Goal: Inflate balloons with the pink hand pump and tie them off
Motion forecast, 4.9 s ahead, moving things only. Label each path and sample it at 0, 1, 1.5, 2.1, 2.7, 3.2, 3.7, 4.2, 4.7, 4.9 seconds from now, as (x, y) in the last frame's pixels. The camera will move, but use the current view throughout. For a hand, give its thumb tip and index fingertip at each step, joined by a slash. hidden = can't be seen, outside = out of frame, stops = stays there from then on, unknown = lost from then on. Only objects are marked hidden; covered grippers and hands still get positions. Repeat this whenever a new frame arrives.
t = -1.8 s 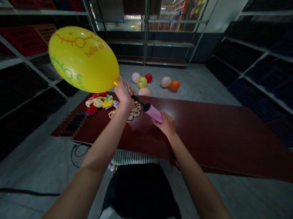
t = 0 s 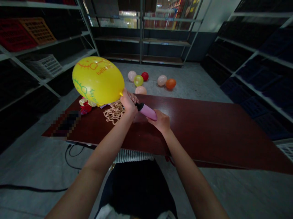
yellow Hello Kitty balloon: (98, 81) (36, 67) (93, 74) (57, 95) (29, 49) (88, 85) (63, 95) (21, 53) (92, 78) (78, 73)
pink hand pump: (146, 111) (140, 111) (147, 112) (138, 116) (143, 110) (144, 112) (138, 115) (143, 110) (146, 110) (143, 112)
left hand: (126, 88)/(129, 97) (85, 70)/(92, 83) (126, 88)/(129, 98) (98, 92)/(100, 101) (99, 72)/(106, 84) (121, 89)/(124, 98) (101, 90)/(103, 101) (89, 70)/(97, 84) (126, 84)/(130, 95) (118, 85)/(121, 96)

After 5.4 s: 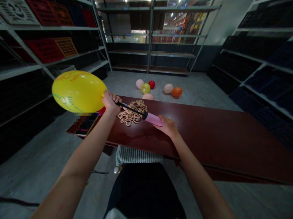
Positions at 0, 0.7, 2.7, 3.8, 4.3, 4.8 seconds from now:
yellow Hello Kitty balloon: (80, 91) (121, 74) (99, 96) (114, 85) (98, 82) (75, 76)
pink hand pump: (149, 117) (161, 113) (151, 116) (158, 115) (151, 117) (153, 114)
left hand: (108, 89)/(110, 98) (144, 85)/(147, 96) (126, 93)/(126, 101) (140, 93)/(144, 102) unknown
right hand: (154, 124)/(157, 117) (159, 119)/(164, 114) (157, 123)/(160, 117) (160, 121)/(164, 115) (156, 123)/(159, 117) (157, 122)/(160, 116)

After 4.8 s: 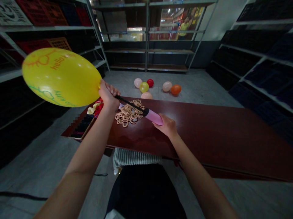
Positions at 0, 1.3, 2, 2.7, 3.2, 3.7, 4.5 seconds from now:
yellow Hello Kitty balloon: (62, 77) (71, 92) (111, 70) (67, 89) (75, 57) (110, 81) (45, 83)
pink hand pump: (149, 114) (146, 117) (157, 112) (146, 117) (154, 112) (154, 112) (147, 116)
left hand: (102, 79)/(107, 89) (106, 90)/(108, 98) (139, 87)/(143, 98) (106, 90)/(108, 99) (118, 74)/(125, 85) (137, 88)/(140, 97) (97, 81)/(104, 92)

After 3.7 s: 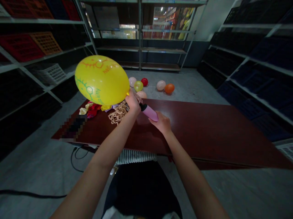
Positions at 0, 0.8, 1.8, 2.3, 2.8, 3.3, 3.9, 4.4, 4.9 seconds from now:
yellow Hello Kitty balloon: (103, 81) (30, 83) (77, 86) (28, 71) (102, 53) (78, 81) (37, 61) (102, 66) (85, 93)
pink hand pump: (148, 111) (141, 115) (143, 114) (142, 115) (152, 112) (143, 114) (145, 112) (151, 112) (142, 115)
left hand: (130, 87)/(134, 97) (88, 81)/(96, 92) (115, 92)/(117, 100) (87, 77)/(97, 90) (133, 82)/(137, 94) (115, 89)/(118, 97) (100, 72)/(107, 86) (134, 87)/(137, 98) (114, 90)/(115, 98)

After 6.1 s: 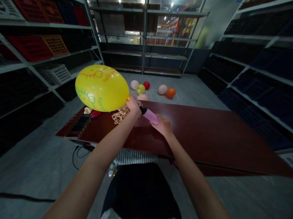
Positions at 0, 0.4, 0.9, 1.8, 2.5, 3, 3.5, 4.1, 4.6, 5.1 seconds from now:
yellow Hello Kitty balloon: (103, 88) (81, 86) (81, 67) (100, 94) (81, 71) (110, 86) (85, 91) (79, 63) (108, 86) (82, 94)
left hand: (133, 95)/(134, 100) (114, 91)/(114, 97) (117, 78)/(120, 86) (126, 94)/(127, 104) (120, 79)/(125, 88) (137, 92)/(140, 99) (114, 91)/(115, 99) (120, 77)/(123, 85) (136, 92)/(139, 99) (115, 93)/(116, 99)

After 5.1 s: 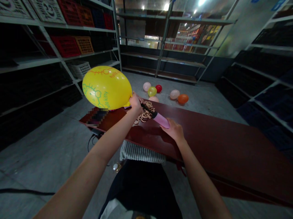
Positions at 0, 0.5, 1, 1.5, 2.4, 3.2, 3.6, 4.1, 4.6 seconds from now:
yellow Hello Kitty balloon: (107, 88) (107, 65) (143, 67) (140, 66) (133, 63) (96, 78) (106, 59) (141, 63) hidden
pink hand pump: (158, 118) (164, 115) (167, 115) (157, 118) (166, 114) (158, 118) (164, 114) (168, 114) (157, 119)
left hand: (134, 91)/(135, 97) (139, 78)/(142, 86) (158, 91)/(158, 99) unknown
right hand: (161, 125)/(165, 119) (164, 122)/(168, 118) (166, 122)/(170, 118) (161, 125)/(164, 120) (166, 121)/(170, 118) (161, 125)/(164, 119) (164, 122)/(168, 118) (167, 121)/(171, 118) (161, 125)/(164, 119)

